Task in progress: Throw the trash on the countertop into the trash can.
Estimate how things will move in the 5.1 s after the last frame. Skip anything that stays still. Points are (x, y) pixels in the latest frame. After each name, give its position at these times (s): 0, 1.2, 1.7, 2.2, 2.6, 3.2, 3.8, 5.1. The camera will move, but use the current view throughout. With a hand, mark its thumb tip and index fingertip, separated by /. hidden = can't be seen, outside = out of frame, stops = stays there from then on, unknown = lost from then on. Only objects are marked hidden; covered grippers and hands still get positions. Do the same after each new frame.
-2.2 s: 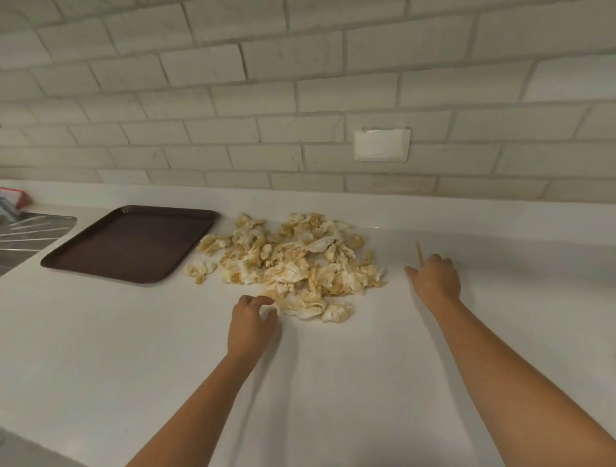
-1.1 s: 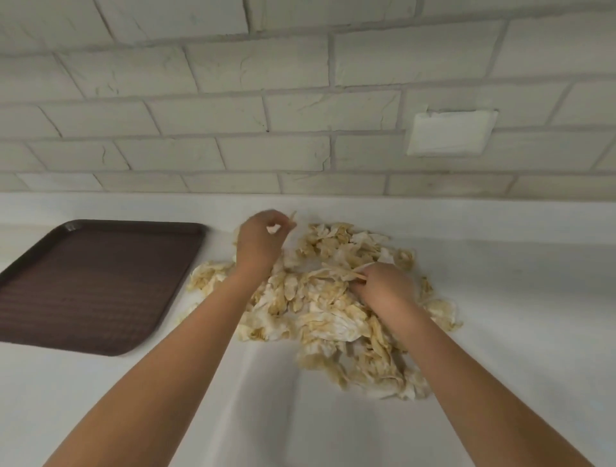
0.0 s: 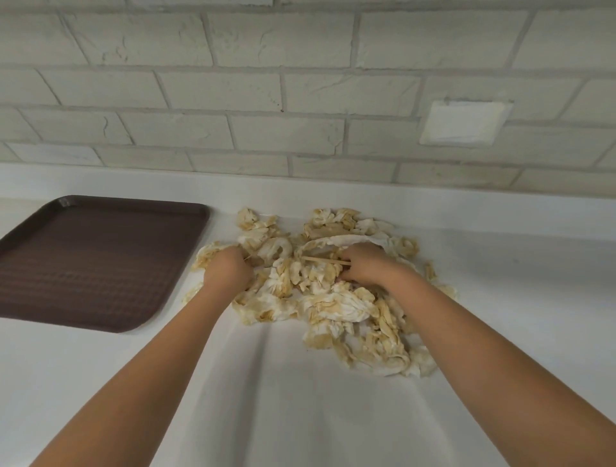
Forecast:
bundle of wooden stir sticks: (329, 261) (416, 189) (321, 237) (332, 231) (301, 259) (355, 210) (404, 244) (378, 331)
left hand: (246, 264)/(248, 268) (278, 246)/(280, 260) (279, 233)/(277, 234) (274, 208)/(267, 216) (282, 237)/(276, 238) (289, 237)/(278, 242) (276, 204)/(274, 216) (392, 315)/(398, 330)
right hand: (334, 280)/(342, 274) (373, 205)/(391, 210) (323, 248)/(323, 254) (324, 235)/(332, 240) (302, 267)/(304, 260) (347, 205)/(345, 221) (388, 230)/(373, 240) (382, 280)/(353, 280)

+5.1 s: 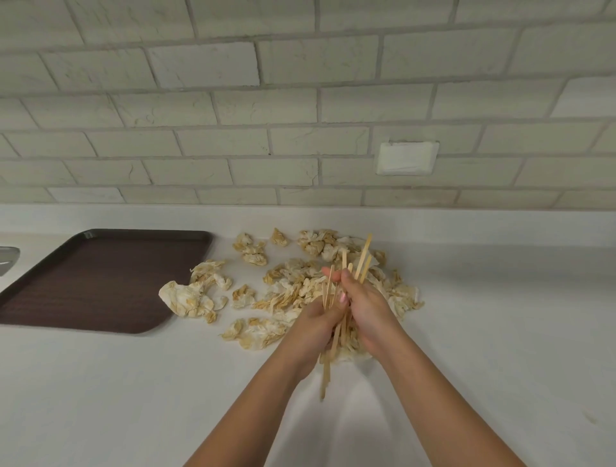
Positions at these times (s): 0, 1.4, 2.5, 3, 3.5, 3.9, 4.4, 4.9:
bundle of wooden stir sticks: (342, 308) (213, 300) (340, 277) (324, 236) (282, 228) (268, 267) (283, 304) (301, 337)
long crumpled stained tissue wad: hidden (329, 328) (331, 335) (331, 333) (327, 328) (392, 279) (390, 300) (491, 268)
left hand: (350, 293)/(358, 308) (233, 286)/(234, 306) (339, 294)/(342, 287) (329, 239)/(331, 241) (286, 221)/(300, 239) (265, 245)/(281, 262) (273, 277)/(289, 294) (283, 300)/(302, 318)
right hand: (343, 269)/(322, 272) (334, 329)/(340, 314) (343, 335)/(353, 333) (339, 326)/(348, 309) (325, 338)/(328, 327) (401, 262)/(410, 279) (382, 313)/(387, 287) (467, 267)/(483, 246)

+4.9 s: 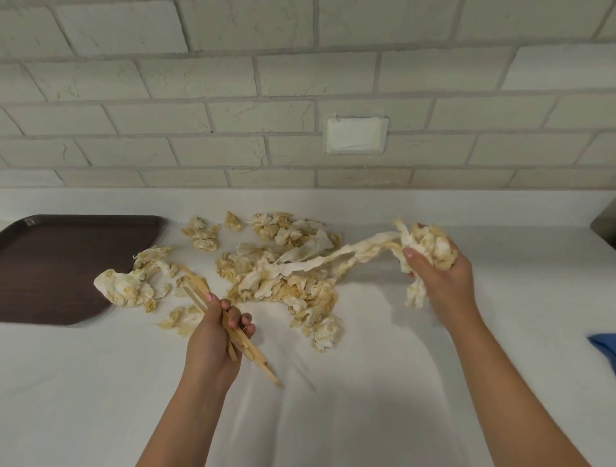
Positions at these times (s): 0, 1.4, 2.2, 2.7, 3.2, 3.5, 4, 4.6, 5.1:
bundle of wooden stir sticks: (227, 325) (311, 332) (453, 419) outside outside outside outside hidden hidden
long crumpled stained tissue wad: (424, 250) (443, 326) outside outside outside outside outside outside outside
left hand: (210, 288)/(228, 306) (318, 308)/(322, 336) (474, 395)/(462, 434) outside outside outside outside outside outside
right hand: (399, 250)/(416, 228) (423, 329)/(446, 295) outside outside outside outside outside outside outside

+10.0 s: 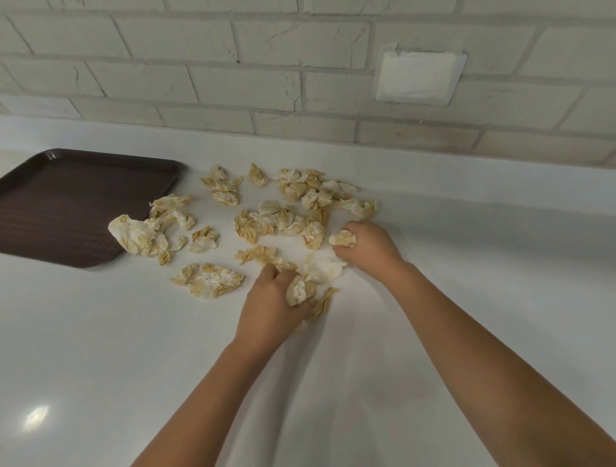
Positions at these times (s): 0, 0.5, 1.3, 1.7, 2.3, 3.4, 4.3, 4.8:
crumpled stained tissue wad: (298, 287) (258, 303) (286, 310) (293, 304) (284, 310) outside outside outside
small stained tissue wad: (342, 240) (316, 305) (348, 209) (357, 258) (344, 305) outside outside outside
left hand: (310, 297)/(298, 275) (272, 298)/(265, 291) (287, 322)/(296, 288) (303, 313)/(292, 304) (285, 319)/(291, 296) outside outside outside
right hand: (336, 247)/(340, 237) (312, 314)/(314, 293) (348, 222)/(351, 197) (356, 276)/(364, 267) (347, 314)/(344, 293) outside outside outside

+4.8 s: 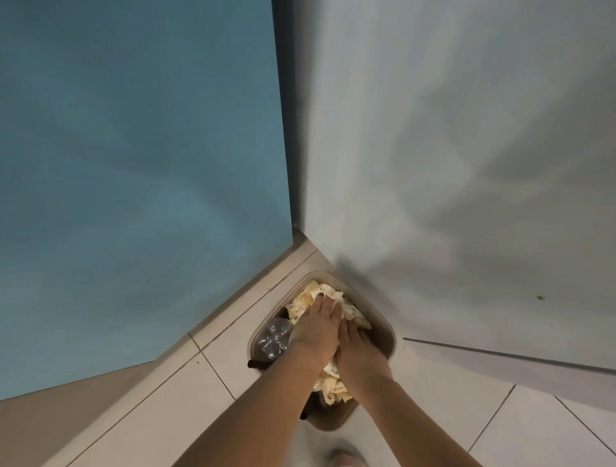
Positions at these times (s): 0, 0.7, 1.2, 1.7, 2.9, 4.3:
crumpled stained tissue wad: (316, 299) (319, 326) hidden hidden hidden hidden
small stained tissue wad: (350, 314) (341, 346) hidden hidden hidden hidden
left hand: (326, 325)/(338, 291) (315, 385)/(325, 336) unknown
right hand: (334, 346)/(342, 309) (336, 336)/(328, 295) unknown

